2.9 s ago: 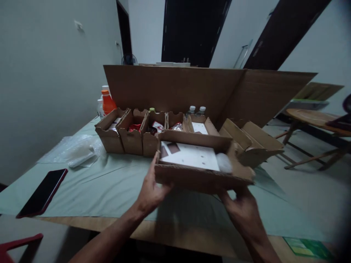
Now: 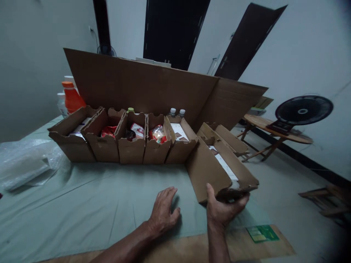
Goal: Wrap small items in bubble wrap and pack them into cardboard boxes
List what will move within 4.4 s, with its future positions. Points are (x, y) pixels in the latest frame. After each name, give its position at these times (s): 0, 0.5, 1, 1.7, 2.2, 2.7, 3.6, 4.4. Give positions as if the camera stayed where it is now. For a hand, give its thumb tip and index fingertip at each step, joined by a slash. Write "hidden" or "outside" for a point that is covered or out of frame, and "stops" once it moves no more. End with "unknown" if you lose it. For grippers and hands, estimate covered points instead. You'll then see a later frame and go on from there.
open cardboard box with white carton: (218, 168) (208, 154) (203, 144) stops
open cardboard box with white carton: (180, 139) (180, 139) (180, 139) (179, 136) (207, 188) (234, 231) (157, 165) (161, 163)
left hand: (176, 210)/(178, 190) (176, 212)/(180, 196) (176, 213)/(180, 199) (173, 204)/(177, 192) (158, 180)/(153, 170) (174, 202)/(178, 188) (132, 178)/(132, 167) (60, 188)/(64, 180)
right hand: (208, 183)/(249, 190) (194, 175)/(208, 170) (189, 173)/(197, 164) (184, 147)/(181, 141) (238, 226)/(231, 213) (240, 243)/(241, 235) (170, 184)/(172, 178) (171, 182)/(174, 177)

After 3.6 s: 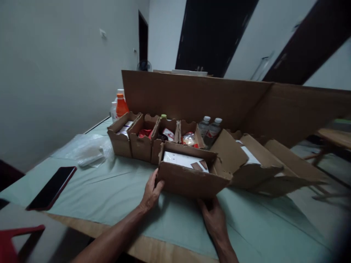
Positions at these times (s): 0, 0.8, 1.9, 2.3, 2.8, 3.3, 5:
small bubble wrap sheet: hidden (96, 152) (133, 189) (143, 198) (147, 205) (161, 212) (99, 159)
long bubble wrap strip: (90, 158) (90, 158) (90, 158) (90, 158) (90, 158) (90, 158) (80, 171)
left hand: (162, 179)/(162, 170) (108, 174)/(111, 168) (144, 217)/(147, 197) (159, 241)/(161, 211) (153, 252)/(159, 223) (138, 217)/(147, 212) (89, 171)/(84, 159)
right hand: (200, 196)/(202, 191) (201, 195)/(203, 191) (215, 204)/(221, 195) (163, 228)/(166, 205) (174, 221)/(165, 212) (185, 223)/(172, 215) unknown

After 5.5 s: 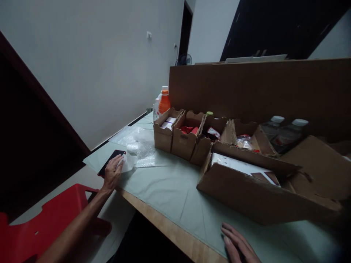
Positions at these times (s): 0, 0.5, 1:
left hand: (122, 161)/(125, 157) (164, 193)/(170, 186) (177, 216)/(176, 198)

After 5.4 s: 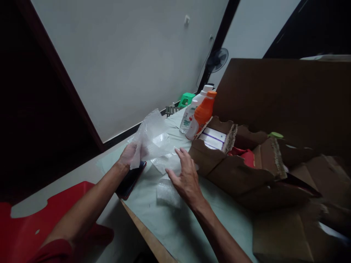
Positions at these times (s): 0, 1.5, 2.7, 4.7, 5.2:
long bubble wrap strip: (149, 137) outside outside outside outside
left hand: (143, 141)/(145, 141) outside outside (223, 261)/(232, 248) outside/(237, 257)

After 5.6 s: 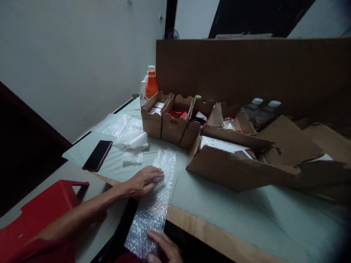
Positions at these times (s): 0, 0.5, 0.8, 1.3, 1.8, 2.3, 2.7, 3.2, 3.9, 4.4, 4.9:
long bubble wrap strip: (154, 201) (159, 180) (160, 180) (160, 178) (161, 173) (163, 176) (162, 177) (162, 171) (160, 178) (176, 200) (189, 220)
left hand: (156, 185)/(166, 178) (143, 198)/(149, 187) (145, 192)/(150, 180) (144, 203)/(152, 190) (148, 190)/(151, 179) (150, 185)/(155, 177) (150, 188)/(155, 178) (153, 181)/(158, 173) (160, 181)/(161, 173) (181, 212)/(180, 202) (198, 241)/(195, 229)

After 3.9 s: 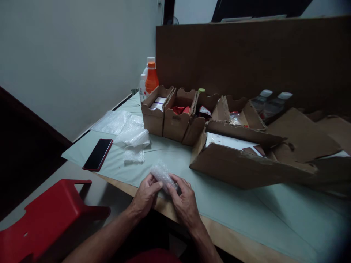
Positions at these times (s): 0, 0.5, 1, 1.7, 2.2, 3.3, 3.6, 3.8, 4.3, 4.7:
open cardboard box with white carton: (241, 156) (241, 156) (241, 156) (240, 162) (240, 161) (229, 160) (221, 164) (214, 156) (215, 152) (271, 206)
long bubble wrap strip: (163, 178) (181, 202) (195, 221) outside (288, 158) (272, 161) (278, 167) (276, 158) (290, 153) (343, 222)
left hand: (164, 182)/(164, 172) (187, 214)/(185, 203) (206, 245)/(201, 231) (224, 161)/(232, 164) (222, 162)/(229, 165) (214, 164)/(195, 143) (209, 169)/(195, 164) (209, 166)/(193, 162) (208, 167)/(192, 163) (254, 204)/(238, 176)
right hand: (170, 183)/(167, 175) (187, 203)/(188, 185) (204, 226)/(199, 211) outside (296, 153)/(299, 154) (281, 187)/(292, 170) (269, 191)/(290, 170) (280, 189)/(296, 163) (296, 192)/(328, 161) (320, 253)/(325, 239)

